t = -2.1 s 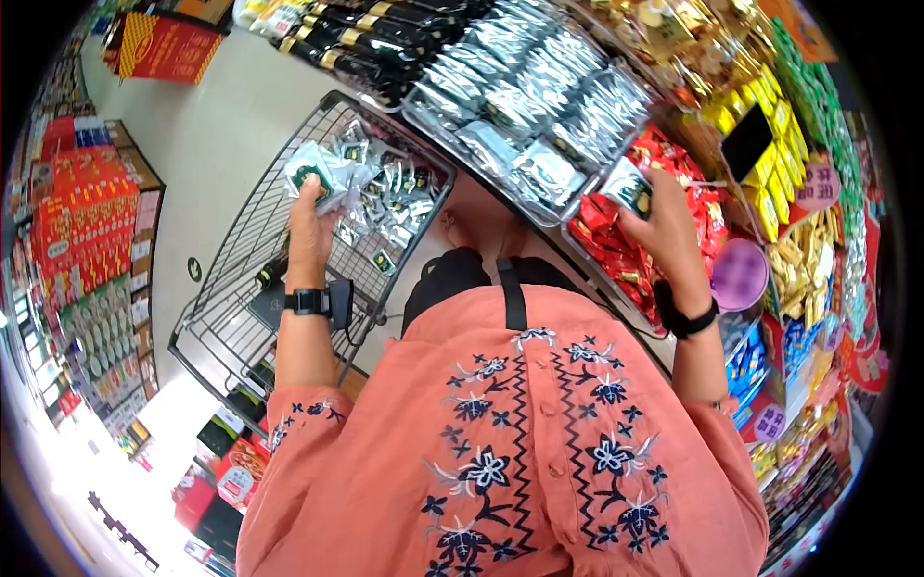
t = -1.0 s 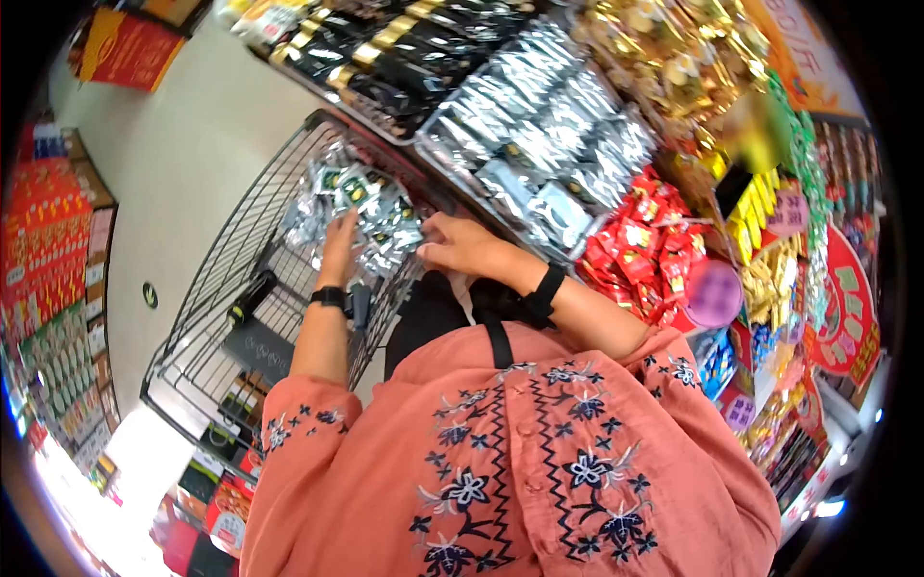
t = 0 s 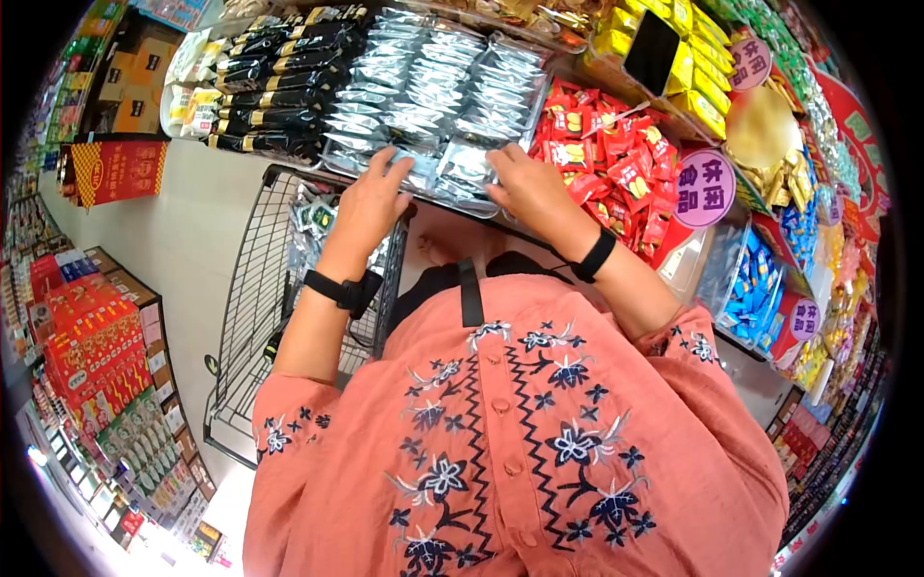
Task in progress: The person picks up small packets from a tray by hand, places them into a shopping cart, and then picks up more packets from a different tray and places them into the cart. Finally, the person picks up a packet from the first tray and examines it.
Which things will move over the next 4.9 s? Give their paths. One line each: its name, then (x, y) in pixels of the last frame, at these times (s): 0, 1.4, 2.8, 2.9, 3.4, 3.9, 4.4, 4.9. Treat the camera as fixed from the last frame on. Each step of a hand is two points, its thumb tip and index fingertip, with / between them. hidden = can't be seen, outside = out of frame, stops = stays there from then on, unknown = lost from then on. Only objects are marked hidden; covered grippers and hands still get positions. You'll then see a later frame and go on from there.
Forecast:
bunch of silver and green packets: (462, 169) (455, 171) (359, 233) (356, 248) (339, 266) (326, 252) hidden hidden
left hand: (404, 195)/(408, 162) (425, 192)/(424, 182) (293, 256)/(313, 235) (294, 268)/(310, 250) (301, 278)/(314, 271) (293, 269)/(313, 277) (382, 189)/(384, 179) (470, 147)/(459, 152)
right hand: (492, 187)/(494, 162) (485, 206)/(483, 187) (347, 227)/(351, 222) (341, 244)/(346, 240) (328, 270)/(344, 266) (360, 236)/(370, 237) (542, 78)/(556, 62) (540, 65)/(544, 59)

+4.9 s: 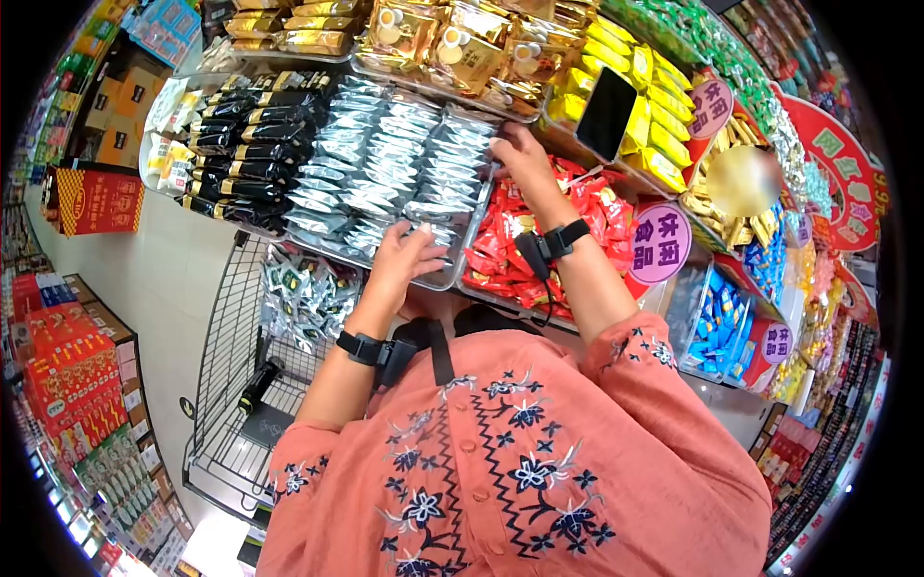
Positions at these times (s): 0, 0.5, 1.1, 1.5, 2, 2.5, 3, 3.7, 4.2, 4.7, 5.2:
row of silver foil packets: (455, 163) (452, 171) (453, 173) (454, 178) (380, 228) (271, 331) (262, 309) (262, 306) hidden hidden hidden
left hand: (423, 226)/(415, 226) (430, 213)/(431, 224) (428, 204)/(437, 213) (430, 207)/(439, 205) (361, 259)/(365, 232) (270, 345)/(286, 330) (259, 327)/(274, 323) (292, 275)/(304, 264) (378, 213)/(380, 216) (378, 198)/(378, 212) (375, 201)/(374, 216)
right hand: (492, 138)/(499, 127) (472, 147)/(484, 131) (462, 141)/(472, 125) (471, 152)/(479, 125) (403, 202)/(404, 144) (274, 326)/(259, 295) (268, 312)/(262, 284) (428, 157)/(432, 148) (431, 123)/(443, 112) (416, 122)/(429, 115) (431, 128)/(437, 115)

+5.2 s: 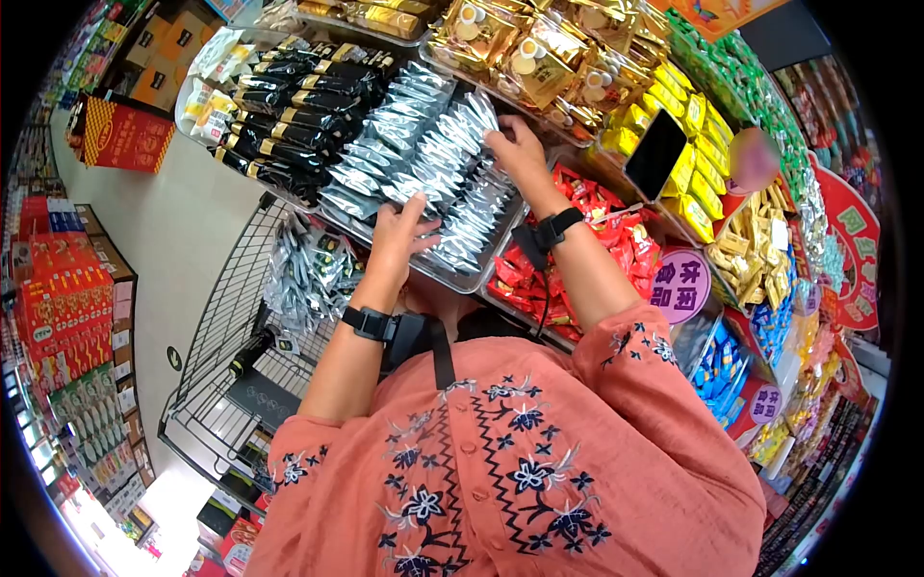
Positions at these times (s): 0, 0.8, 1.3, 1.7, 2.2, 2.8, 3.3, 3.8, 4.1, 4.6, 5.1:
row of silver foil packets: (445, 156) (451, 171) (388, 193) (282, 282) (267, 272) hidden hidden hidden hidden hidden hidden
left hand: (420, 192)/(412, 207) (414, 208)/(415, 203) (350, 254)/(364, 238) (270, 315)/(287, 297) (283, 293)/(299, 294) (330, 225)/(326, 216) (346, 212)/(333, 204) (342, 212)/(329, 210) (358, 201)/(341, 200) (369, 180)/(355, 182) (369, 167)/(356, 178)
right hand: (487, 132)/(493, 120) (501, 147)/(496, 132) (458, 173)/(453, 139) (295, 262)/(288, 241) (290, 286)/(290, 270) (449, 99)/(454, 96) (427, 97)/(441, 92) (415, 104)/(441, 91) (425, 106)/(443, 90) (414, 100)/(439, 87) (420, 108)/(436, 91)

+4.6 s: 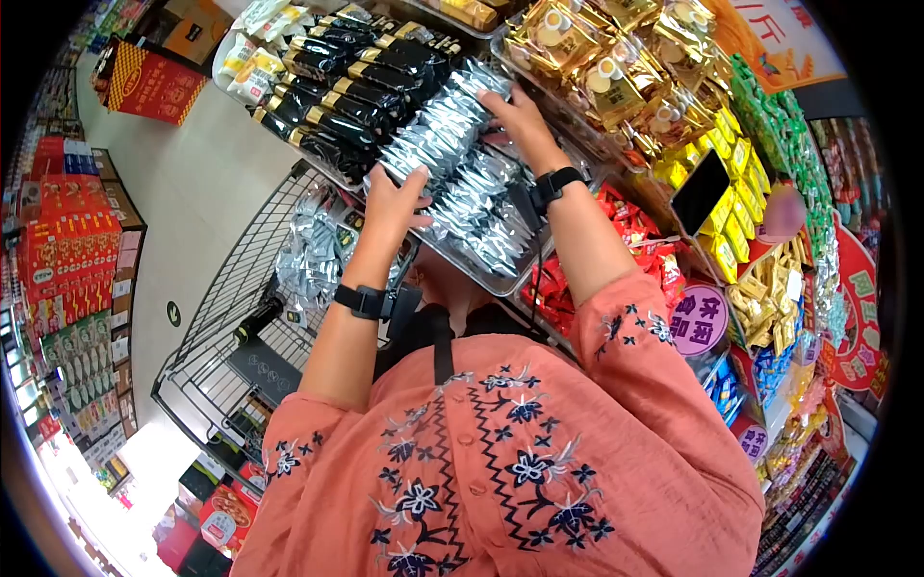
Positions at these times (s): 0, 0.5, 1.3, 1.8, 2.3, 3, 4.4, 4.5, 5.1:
row of silver foil packets: (443, 127) (449, 129) (326, 243) (344, 281) (339, 270) hidden hidden hidden hidden
handful of silver and green packets: hidden hidden hidden hidden hidden (509, 253) (527, 232) stops
left hand: (425, 168)/(406, 167) (428, 155)/(407, 163) (295, 284)/(301, 263) (327, 303)/(341, 301) (324, 277)/(324, 275) (475, 263)/(491, 224) (520, 266)/(531, 258) (520, 260)/(529, 255) (522, 252)/(533, 250)
right hand: (482, 94)/(503, 84) (486, 103)/(500, 88) (346, 227)/(359, 180) (345, 268)/(349, 237) (352, 275)/(356, 262) (580, 186)/(585, 171) (583, 231)/(584, 220) stops

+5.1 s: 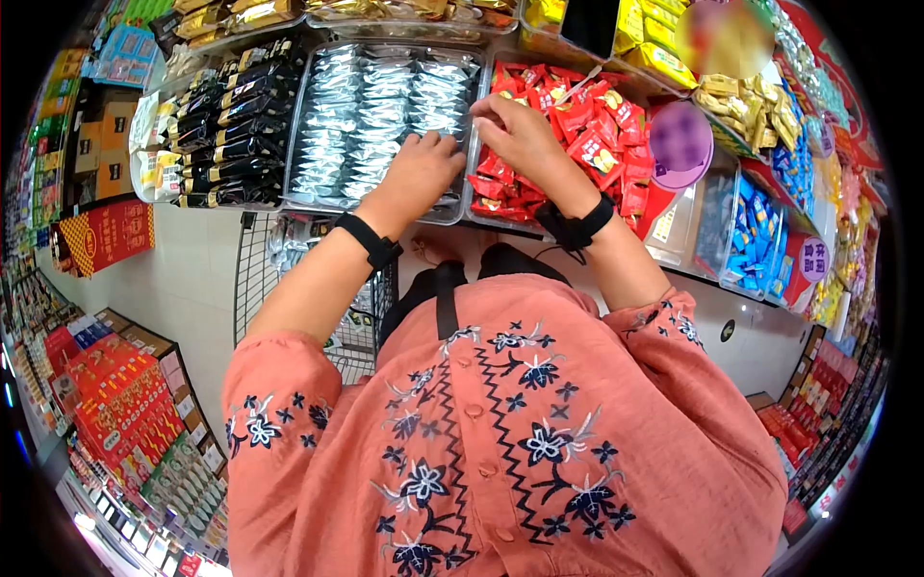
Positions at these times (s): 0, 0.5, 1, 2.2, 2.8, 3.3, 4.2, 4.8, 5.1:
handful of silver and green packets: (435, 147) (402, 156) (290, 253) (290, 277) hidden hidden hidden hidden hidden
small stack of silver and green packets: hidden (440, 185) (421, 202) (391, 183) (404, 175) (326, 237) hidden hidden hidden
few silver and green packets: hidden hidden hidden (365, 188) (371, 179) (332, 253) hidden hidden hidden
left hand: (445, 172)/(456, 164) (391, 142)/(395, 131) (266, 262)/(268, 255) (318, 258)/(317, 249) (387, 207)/(393, 199) (304, 268)/(311, 265) (311, 255)/(295, 240) (369, 212)/(347, 193) (369, 220)/(347, 200)
right hand: (478, 122)/(477, 112) (480, 121)/(478, 111) (444, 215)/(421, 177) (411, 196)/(405, 165) (417, 178)/(416, 152) (340, 210)/(338, 190) (380, 173)/(381, 126) (383, 196)/(376, 144) (385, 194)/(364, 140)

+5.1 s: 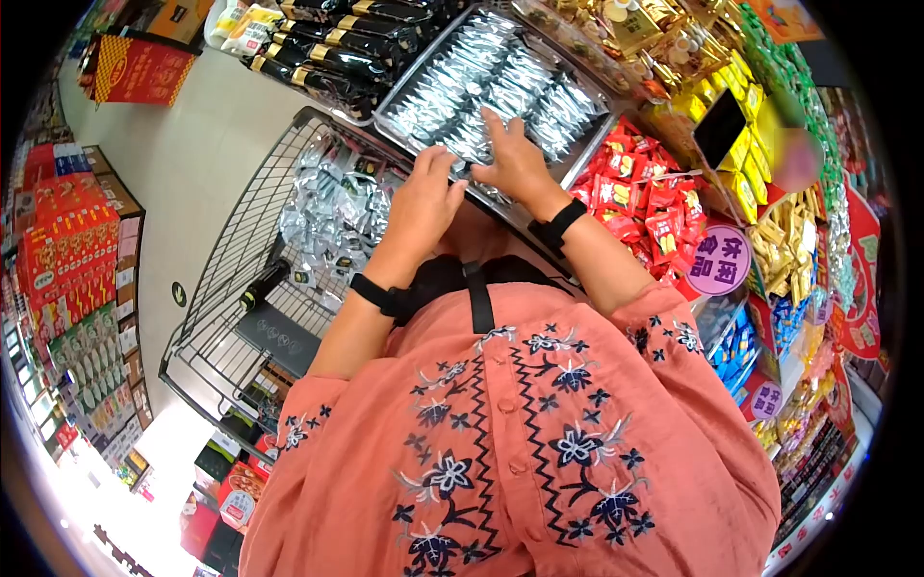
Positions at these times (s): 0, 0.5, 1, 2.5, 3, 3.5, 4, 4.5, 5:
small bunch of silver packets: (465, 147) (486, 143) (490, 139) (347, 181) hidden hidden hidden hidden hidden
silver packet with green label: hidden hidden hidden (500, 135) (500, 135) (477, 144) (500, 147) (516, 157) (505, 132)
left hand: (463, 185)/(451, 154) (475, 155)/(457, 136) (486, 162)/(469, 143) (340, 205)/(324, 183) (438, 143)/(455, 97) (438, 142)/(460, 94) (442, 133)/(476, 83) (462, 127)/(466, 82) (448, 166)/(445, 134)
right hand: (478, 168)/(487, 111) (495, 162)/(513, 134) (505, 162)/(510, 149) (406, 163)/(407, 157) (460, 169)/(479, 141) (484, 163)/(495, 134) (504, 167)/(519, 136) (517, 178)/(533, 146) (513, 146)/(520, 122)

